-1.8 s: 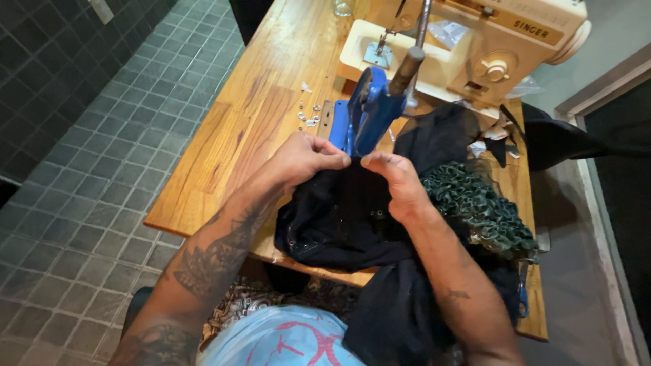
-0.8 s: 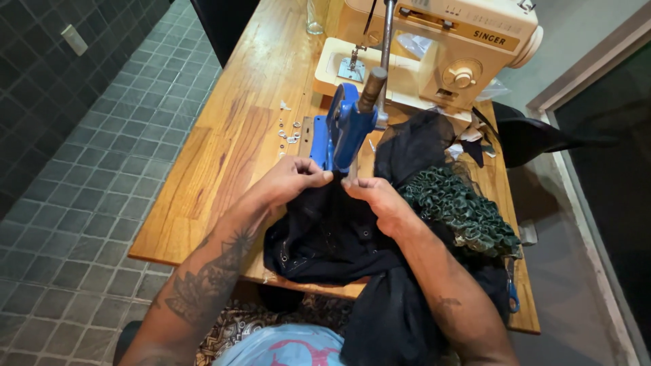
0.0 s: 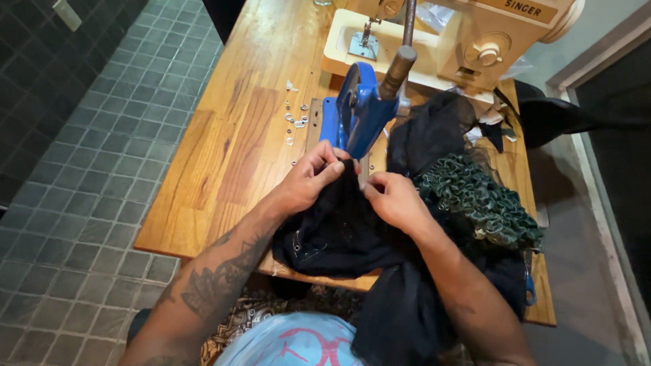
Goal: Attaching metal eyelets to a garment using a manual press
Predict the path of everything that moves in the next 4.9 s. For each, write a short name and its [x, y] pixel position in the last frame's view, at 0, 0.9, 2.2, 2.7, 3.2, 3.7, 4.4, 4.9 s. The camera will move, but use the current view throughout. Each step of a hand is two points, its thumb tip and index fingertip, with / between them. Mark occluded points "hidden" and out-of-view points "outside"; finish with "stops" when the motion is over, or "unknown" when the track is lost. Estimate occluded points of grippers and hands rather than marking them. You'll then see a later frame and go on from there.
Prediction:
thin metal tool: [387, 133] hidden [395, 155] [395, 161] [382, 187] [375, 186] [370, 172] [369, 173]
right hand: [359, 187]/[359, 187] [371, 124]/[381, 136] [392, 149]/[391, 146] [396, 167]/[391, 153] [389, 197]/[379, 178] [385, 186]/[368, 172] [377, 169]/[363, 162] [374, 168]/[360, 161]

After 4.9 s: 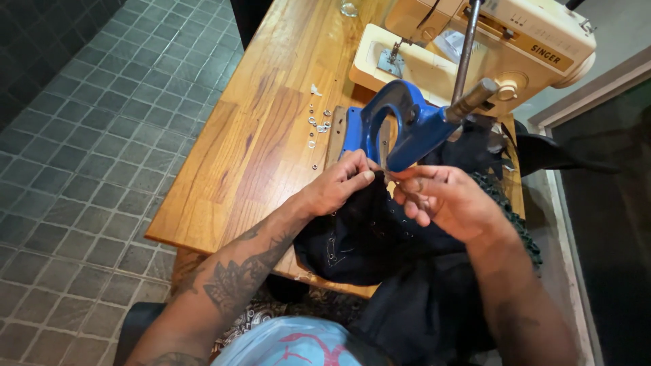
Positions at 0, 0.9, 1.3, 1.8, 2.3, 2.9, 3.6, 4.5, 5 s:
thin metal tool: [403, 189] [400, 190] [392, 196] [389, 198] [385, 192] [402, 201] [392, 217] [405, 214] [404, 215]
right hand: [409, 185]/[394, 176] [410, 190]/[394, 179] [397, 204]/[389, 183] [389, 213]/[386, 186] [391, 208]/[391, 185] [406, 202]/[400, 175] [387, 178]/[384, 178] [389, 180]/[390, 178] [393, 178]/[389, 178]

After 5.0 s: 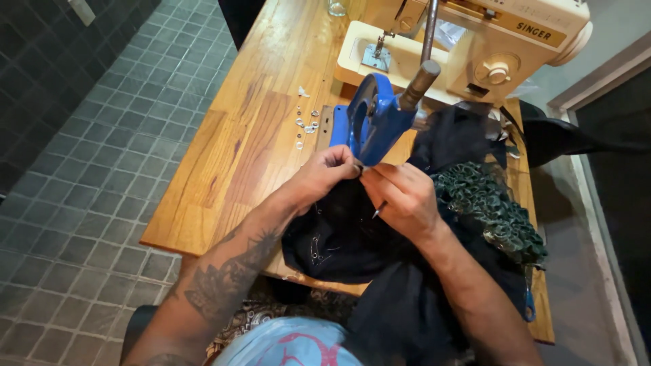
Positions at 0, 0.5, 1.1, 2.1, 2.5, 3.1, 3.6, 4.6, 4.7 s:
thin metal tool: [379, 208] [382, 207] hidden [377, 210] [381, 208] [385, 172] [378, 170] stops
left hand: [358, 171]/[352, 173] [362, 172]/[360, 162] [361, 177]/[358, 166] [364, 176]/[363, 163] stops
right hand: [365, 172]/[362, 173] [370, 173]/[368, 170] [365, 168]/[367, 167] [368, 170]/[366, 176] [371, 173]/[368, 178] [396, 168]/[386, 157] [395, 176]/[385, 168] [397, 173]/[384, 167] [401, 174]/[385, 169]

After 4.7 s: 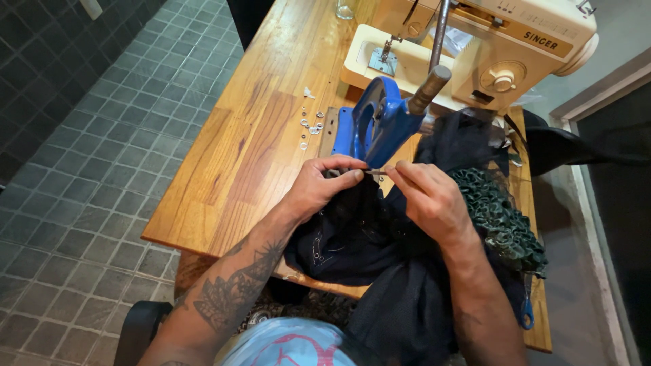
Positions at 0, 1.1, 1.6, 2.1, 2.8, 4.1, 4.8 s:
black garment with eyelets: [364, 240] [369, 242] [368, 245] [369, 246] [366, 245] [368, 243] [374, 257]
thin metal tool: [378, 172] [383, 201] [373, 204] [371, 203] [376, 201] [392, 189] hidden
left hand: [365, 181]/[366, 168] [367, 172]/[366, 162] [365, 175]/[365, 163] [366, 173]/[366, 167] [364, 174]/[366, 165] [363, 171]/[366, 165] [357, 200]/[358, 199]
right hand: [404, 178]/[388, 173] [372, 185]/[377, 172] [369, 180]/[369, 179] [378, 178]/[370, 179] [370, 178]/[367, 179] [368, 175]/[369, 165] [360, 204]/[363, 198]

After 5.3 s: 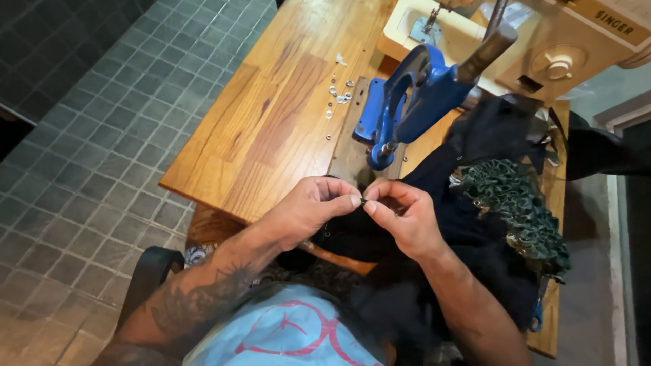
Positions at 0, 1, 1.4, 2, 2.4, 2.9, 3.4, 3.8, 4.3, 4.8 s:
black garment with eyelets: [387, 249] [384, 259] [382, 256] [379, 254] [380, 258] [382, 255] [376, 255] [379, 261] [379, 255] [390, 237]
thin metal tool: hidden hidden hidden [377, 230] [374, 231] [377, 233] [379, 235] [380, 236] [398, 206] [415, 178]
left hand: [359, 201]/[361, 203] [356, 217]/[357, 213] [353, 213]/[358, 208] [354, 206]/[352, 200] [359, 214]/[358, 205] [358, 214]/[360, 207] [354, 210]/[352, 205] [358, 212]/[358, 209] [356, 211]/[356, 207] [384, 178]/[382, 176]
right hand: [364, 203]/[367, 202] [360, 214]/[364, 214] [361, 208]/[363, 205] [358, 204]/[362, 199] [362, 204]/[364, 208] [367, 205]/[369, 207] [362, 205]/[362, 208] [367, 209]/[371, 213] [363, 208]/[361, 192] [392, 173]/[392, 171]

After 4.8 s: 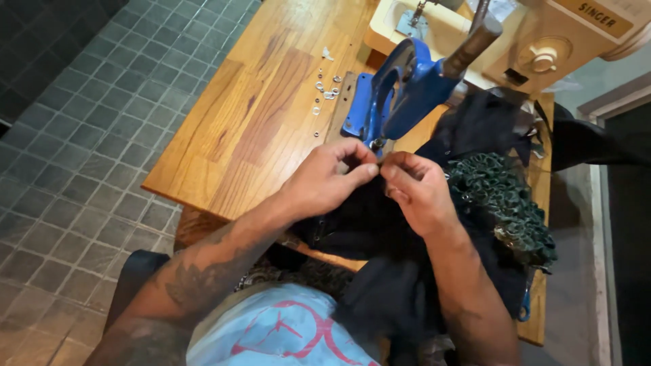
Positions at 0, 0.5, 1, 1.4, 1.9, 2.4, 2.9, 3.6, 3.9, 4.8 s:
black garment with eyelets: [381, 232] [372, 220] [371, 218] [371, 216] [364, 211] [361, 213] [362, 216] [372, 229] [369, 226] [366, 230]
thin metal tool: [406, 172] [420, 146] [422, 143] [421, 140] hidden hidden hidden [414, 154] [414, 154] hidden
steel press lever with blue grip: [481, 12] [481, 12] [481, 12] [481, 12] [481, 12] [481, 12] outside outside [608, 217] [614, 243]
left hand: [374, 173]/[373, 171] [381, 147]/[374, 144] [376, 145]/[374, 140] [381, 147]/[382, 132] [381, 148]/[378, 134] [378, 149]/[376, 134] [380, 145]/[378, 138] [375, 153]/[378, 136] [376, 157]/[376, 137] [377, 157]/[374, 143]
right hand: [383, 167]/[382, 166] [382, 141]/[386, 144] [381, 142]/[387, 144] [384, 143]/[388, 146] [401, 141]/[404, 128] [407, 77]/[406, 65] outside unknown

